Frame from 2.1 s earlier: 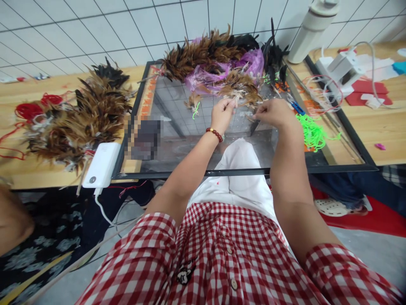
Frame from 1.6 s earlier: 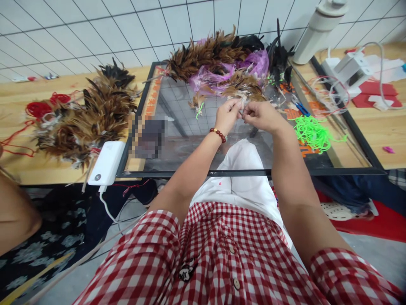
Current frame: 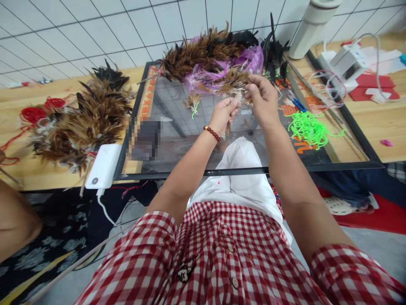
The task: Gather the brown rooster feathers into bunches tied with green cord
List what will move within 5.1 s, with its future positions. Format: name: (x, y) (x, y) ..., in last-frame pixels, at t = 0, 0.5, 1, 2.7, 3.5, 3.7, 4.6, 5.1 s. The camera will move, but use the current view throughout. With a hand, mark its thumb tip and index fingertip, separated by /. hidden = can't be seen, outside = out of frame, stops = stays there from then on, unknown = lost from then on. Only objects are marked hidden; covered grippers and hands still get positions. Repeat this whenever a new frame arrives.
small bunch of brown rooster feathers: (233, 109) (225, 108) (232, 109) (236, 112) (223, 108) (221, 107) (229, 107) (215, 109)
left hand: (241, 91)/(238, 106) (229, 91)/(230, 103) (234, 101)/(235, 109) (245, 98)/(243, 106) (225, 93)/(228, 101) (220, 92)/(225, 99) (230, 95)/(233, 98) (205, 92)/(210, 93)
right hand: (236, 90)/(237, 80) (248, 130)/(252, 129) (242, 120)/(243, 119) (239, 91)/(238, 98) (244, 94)/(247, 100) (248, 93)/(247, 93) (227, 97)/(233, 94) (244, 107)/(246, 105)

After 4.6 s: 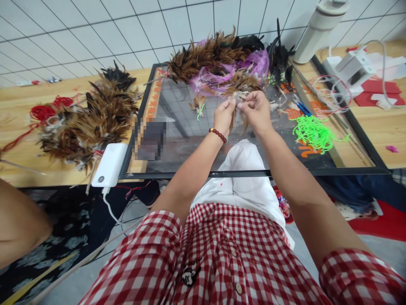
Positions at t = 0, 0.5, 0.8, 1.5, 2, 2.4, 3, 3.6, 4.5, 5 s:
small bunch of brown rooster feathers: (234, 110) (220, 111) (225, 113) (237, 108) (221, 109) (244, 116) (232, 110) (237, 109) (236, 109) (241, 111)
left hand: (236, 98)/(238, 101) (211, 95)/(216, 96) (221, 95)/(224, 101) (236, 96)/(240, 99) (220, 92)/(224, 98) (253, 112)/(248, 119) (235, 93)/(236, 102) (239, 95)/(241, 100) unknown
right hand: (233, 100)/(239, 98) (249, 110)/(251, 108) (242, 110)/(245, 113) (236, 103)/(244, 107) (243, 99)/(250, 99) (251, 88)/(254, 89) (244, 99)/(246, 105) (235, 96)/(246, 103) (232, 106)/(243, 101) (242, 102)/(240, 102)

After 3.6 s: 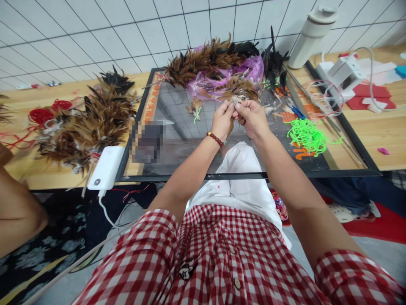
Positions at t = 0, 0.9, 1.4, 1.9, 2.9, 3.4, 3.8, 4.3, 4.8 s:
small bunch of brown rooster feathers: (233, 112) (232, 113) (236, 114) (238, 116) (233, 116) (225, 115) (224, 114) (226, 114) (229, 114)
right hand: (230, 100)/(241, 107) (227, 110)/(239, 105) (237, 106)/(235, 105) (234, 101)/(240, 109) (256, 92)/(253, 95) (262, 105)/(264, 107) (262, 100)/(264, 97) (242, 129)/(247, 128) (255, 100)/(255, 102)

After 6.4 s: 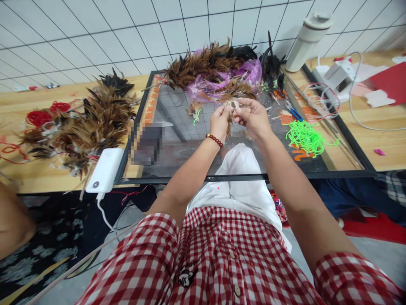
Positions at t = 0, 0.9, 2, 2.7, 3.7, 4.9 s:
left hand: (231, 101)/(233, 105) (245, 105)/(242, 116) (233, 111)/(234, 115) (229, 106)/(232, 110) (238, 107)/(236, 114) (236, 106)/(235, 116)
right hand: (231, 104)/(239, 104) (237, 102)/(239, 110) (240, 104)/(245, 108) (233, 117)/(236, 118) (239, 106)/(235, 105) (246, 121)/(241, 124)

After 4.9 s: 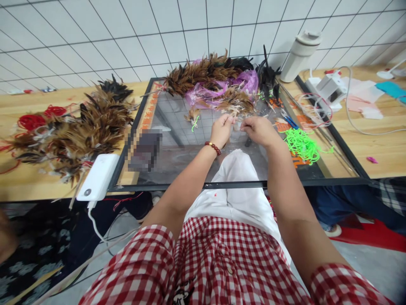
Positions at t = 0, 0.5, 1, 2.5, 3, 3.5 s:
left hand: (234, 114)/(233, 123) (240, 117)/(237, 126) (245, 115)/(241, 125) (238, 118)/(241, 124) (245, 113)/(242, 124) (244, 114)/(238, 126)
right hand: (244, 128)/(239, 131) (238, 118)/(239, 114) (239, 116)/(238, 116) (238, 113)/(242, 118) (242, 114)/(239, 117) (242, 108)/(246, 112)

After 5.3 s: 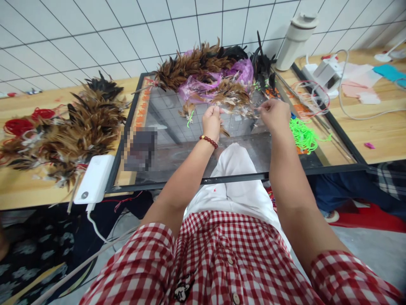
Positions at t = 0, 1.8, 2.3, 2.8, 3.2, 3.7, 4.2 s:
left hand: (220, 100)/(219, 113) (207, 100)/(212, 109) (224, 106)/(226, 115) unknown
right hand: (251, 105)/(257, 110) (236, 102)/(235, 103) (237, 110)/(232, 112) (240, 105)/(238, 104) (228, 113)/(227, 113) (228, 105)/(227, 109) (232, 102)/(231, 107)

